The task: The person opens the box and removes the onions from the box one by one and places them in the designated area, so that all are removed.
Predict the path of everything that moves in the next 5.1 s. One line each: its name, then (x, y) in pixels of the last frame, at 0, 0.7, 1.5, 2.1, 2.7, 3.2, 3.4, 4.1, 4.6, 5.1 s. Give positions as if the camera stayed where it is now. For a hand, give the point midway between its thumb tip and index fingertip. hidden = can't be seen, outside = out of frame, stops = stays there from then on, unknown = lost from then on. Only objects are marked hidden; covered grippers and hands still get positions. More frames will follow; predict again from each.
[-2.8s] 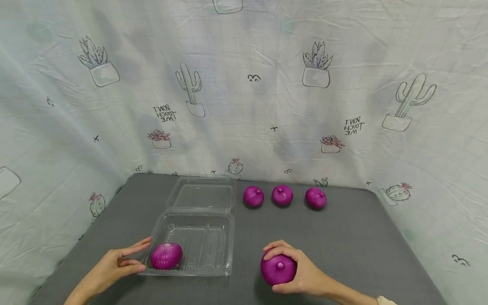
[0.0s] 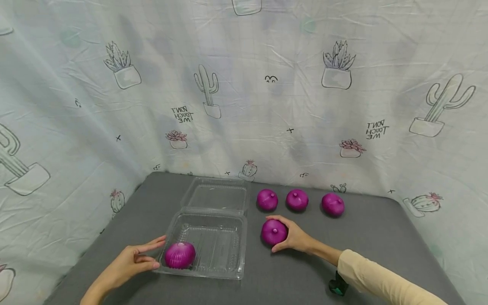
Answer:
purple onion: (180, 256) (180, 256) (180, 256) (180, 256) (180, 256) (180, 256) (180, 256) (184, 253) (186, 253) (227, 250)
right hand: (267, 235) (274, 224) (270, 240) (242, 260) (211, 255) (184, 245) (176, 246) (178, 227) (169, 235) (195, 227)

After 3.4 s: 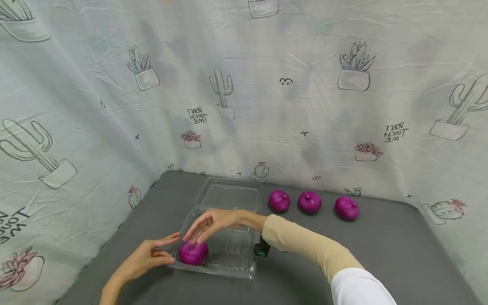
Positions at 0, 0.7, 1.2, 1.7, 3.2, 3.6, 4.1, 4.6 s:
purple onion: (194, 252) (198, 250) (199, 250) (239, 250) (235, 237) (241, 226) (265, 222) (285, 238)
right hand: (190, 242) (192, 224) (184, 232) (209, 224) (225, 246) (232, 236) (254, 230) (275, 244)

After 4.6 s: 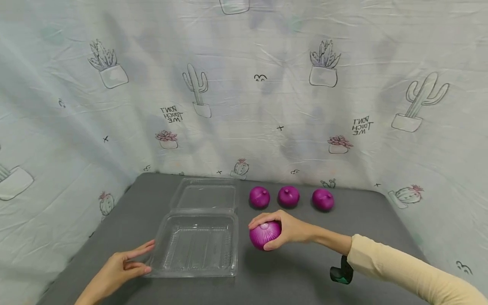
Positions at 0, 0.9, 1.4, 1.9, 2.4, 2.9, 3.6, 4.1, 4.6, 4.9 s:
purple onion: (265, 234) (283, 251) (286, 247) (290, 246) (296, 247) (305, 255) (310, 264) (305, 251) (303, 235) (299, 231)
right hand: (255, 240) (281, 250) (285, 244) (283, 247) (286, 249) (294, 258) (301, 268) (298, 256) (296, 239) (292, 235)

